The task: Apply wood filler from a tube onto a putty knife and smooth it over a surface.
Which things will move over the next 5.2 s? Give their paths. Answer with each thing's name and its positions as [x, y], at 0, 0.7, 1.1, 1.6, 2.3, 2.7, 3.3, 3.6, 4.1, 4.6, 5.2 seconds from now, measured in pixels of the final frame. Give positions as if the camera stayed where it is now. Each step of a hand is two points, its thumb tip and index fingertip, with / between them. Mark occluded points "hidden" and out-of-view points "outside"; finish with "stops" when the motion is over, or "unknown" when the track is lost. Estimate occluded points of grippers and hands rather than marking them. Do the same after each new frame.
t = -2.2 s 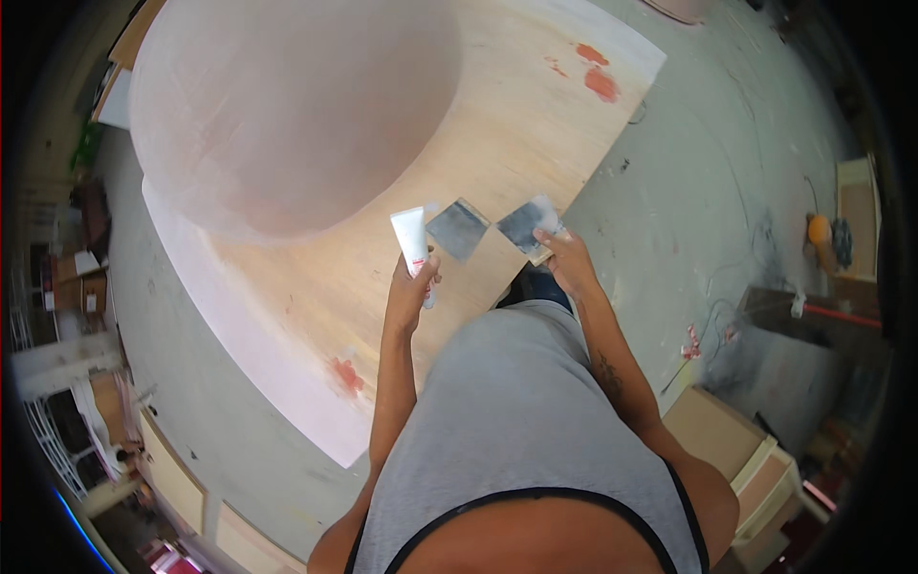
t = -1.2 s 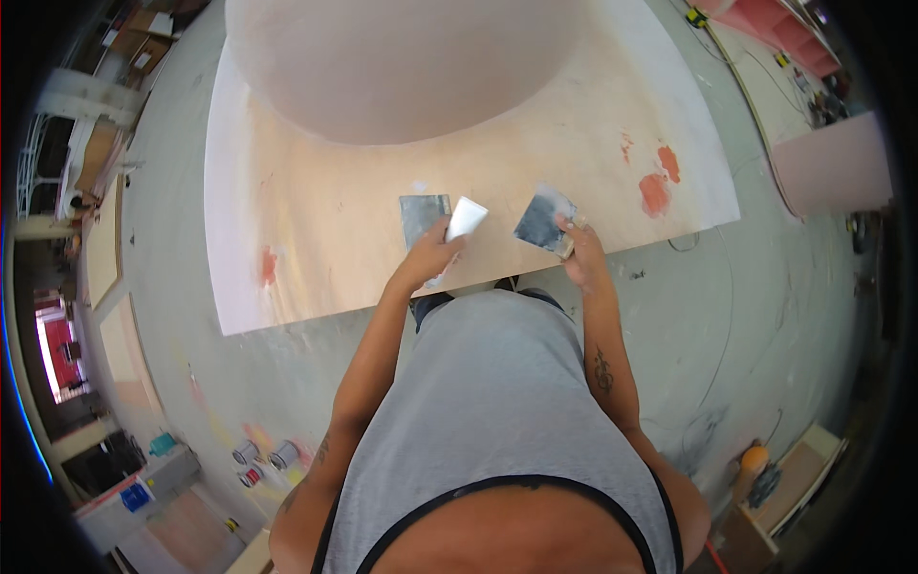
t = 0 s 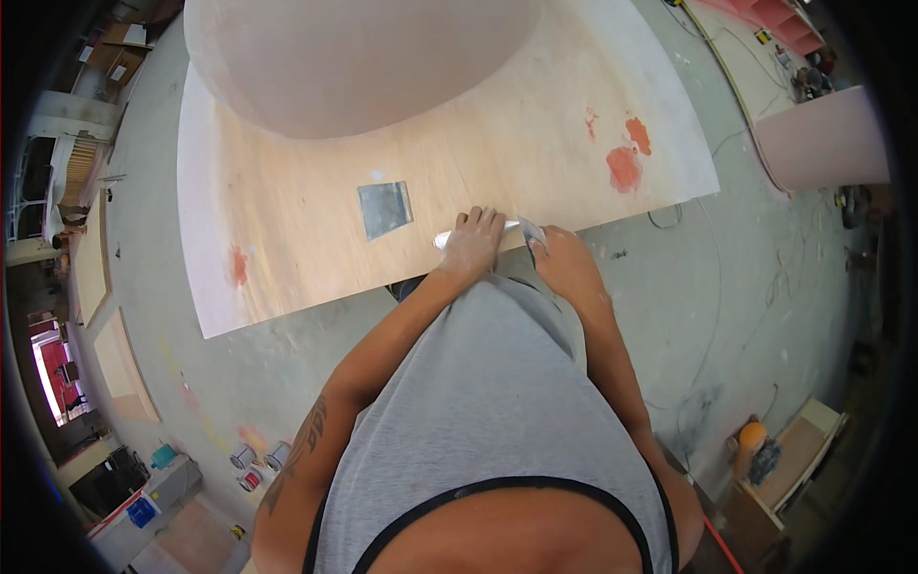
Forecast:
right hand: [537, 240]/[541, 240] [527, 253]/[532, 252] [529, 258]/[533, 248] [529, 259]/[532, 248] [532, 248]/[534, 235] [532, 242]/[535, 232] stops

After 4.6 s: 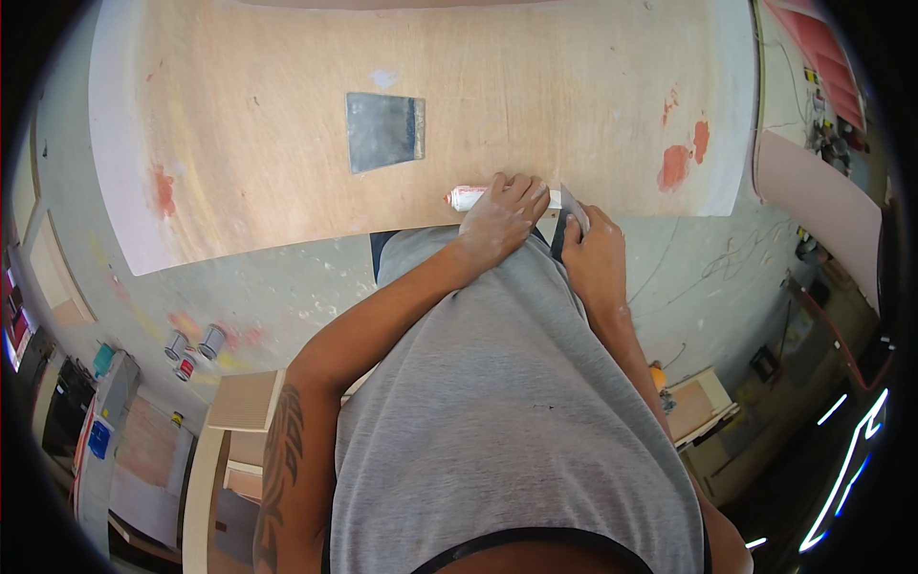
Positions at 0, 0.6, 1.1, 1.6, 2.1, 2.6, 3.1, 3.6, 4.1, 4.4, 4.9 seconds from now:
white wood filler tube: [501, 198] [499, 199] [500, 199] [499, 189] [472, 178] [453, 186] [414, 191] [501, 178] [499, 181] stops
filler-smeared metal putty knife: [569, 218] [569, 220] [579, 221] [576, 225] [602, 211] [570, 207] [548, 182] [581, 227] [571, 223] stops
left hand: [530, 212]/[538, 190] [531, 215]/[537, 192] [532, 211]/[536, 190] [528, 205]/[532, 184] [501, 193]/[509, 169] [482, 200]/[488, 179] [442, 201]/[454, 172] [528, 190]/[536, 172] [530, 192]/[535, 179] [532, 197]/[539, 181] [533, 203]/[540, 184]
right hand: [576, 218]/[575, 205] [572, 221]/[571, 209] [581, 217]/[582, 216] [584, 221]/[585, 227] [625, 213]/[617, 193] [588, 207]/[586, 184] [559, 193]/[557, 165] [582, 240]/[586, 225] [575, 238]/[578, 225] stops

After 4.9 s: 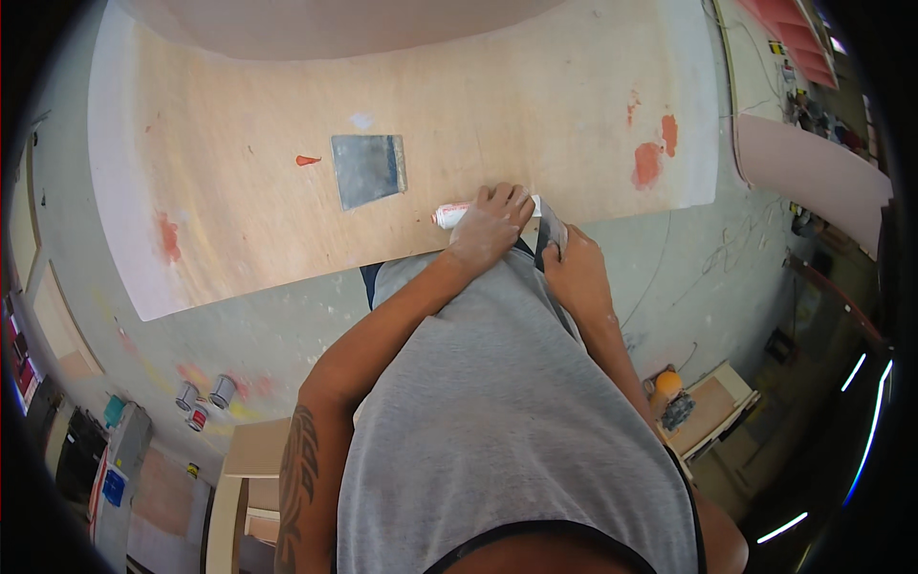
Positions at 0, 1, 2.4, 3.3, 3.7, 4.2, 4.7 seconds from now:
filler-smeared metal putty knife: [551, 231] [549, 230] [548, 219] [546, 216] [547, 215] [542, 210] [550, 211]
right hand: [553, 243]/[556, 229] [554, 238]/[552, 220] [552, 224]/[549, 204] [549, 219]/[544, 198] [548, 216]/[545, 199] [542, 208]/[539, 196] [553, 204]/[551, 217]

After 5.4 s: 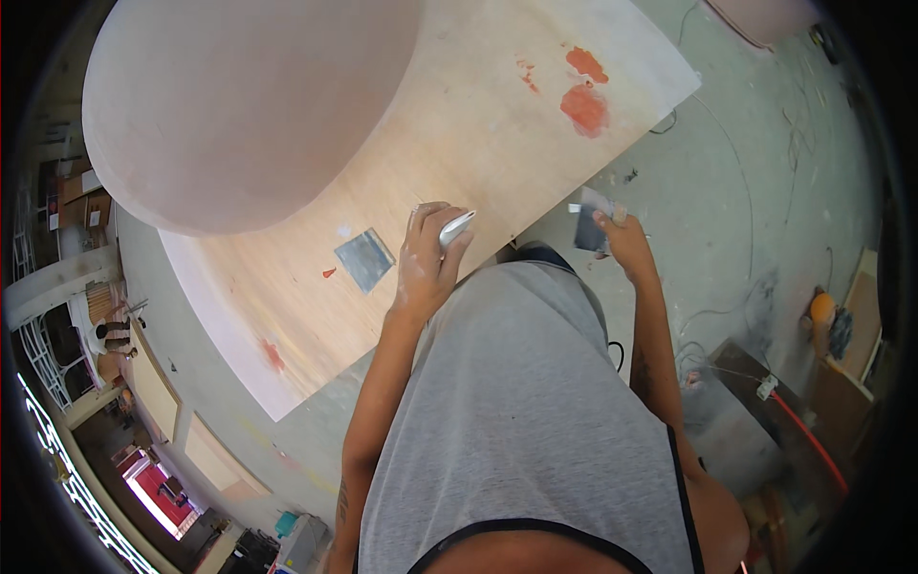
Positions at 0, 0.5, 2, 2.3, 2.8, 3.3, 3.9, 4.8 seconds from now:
white wood filler tube: [453, 230] [456, 237] [461, 247] [460, 249] stops
filler-smeared metal putty knife: [598, 224] [589, 236] [513, 241] [514, 241] stops
left hand: [469, 233]/[460, 211] [466, 230]/[459, 213] [497, 240]/[491, 225] stops
right hand: [598, 213]/[595, 220] [587, 231]/[588, 238] [518, 244]/[518, 234] [521, 242]/[517, 232] [525, 239]/[520, 230] [522, 246]/[521, 235] [519, 241]/[512, 228] [521, 238]/[515, 228]

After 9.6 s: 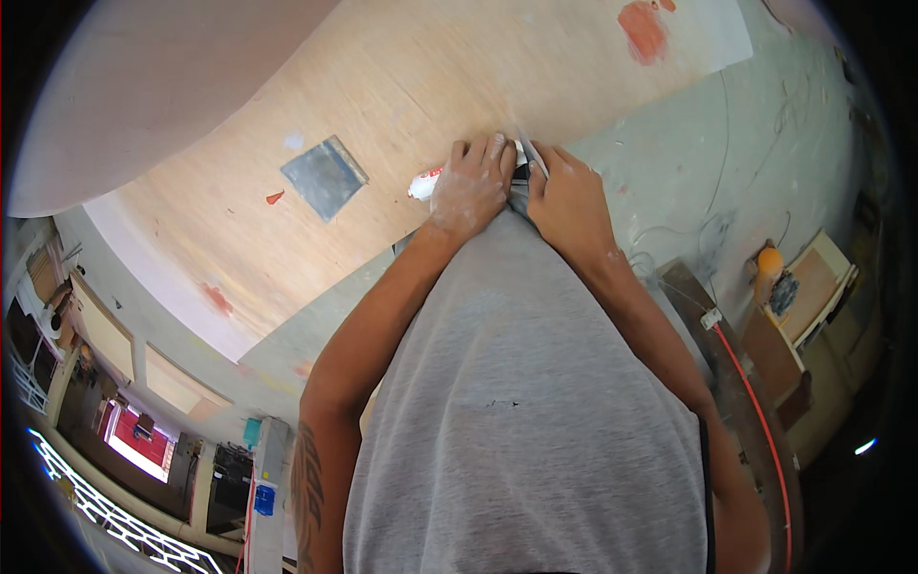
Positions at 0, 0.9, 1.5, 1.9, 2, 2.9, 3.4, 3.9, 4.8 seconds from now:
white wood filler tube: [462, 174] [463, 173] [465, 175] [464, 177] [464, 176] [461, 170] [459, 167] [458, 159] [486, 175]
filler-smeared metal putty knife: [534, 156] [530, 146] [538, 164] [528, 153] [528, 152] [525, 167] [516, 158] [515, 153] [613, 212]
right hand: [536, 169]/[533, 147] [530, 156]/[530, 135] [536, 170]/[537, 156] [524, 162]/[531, 155] [523, 161]/[531, 153] [528, 181]/[532, 157] [528, 169]/[527, 149] [524, 174]/[526, 157] [620, 201]/[611, 215]

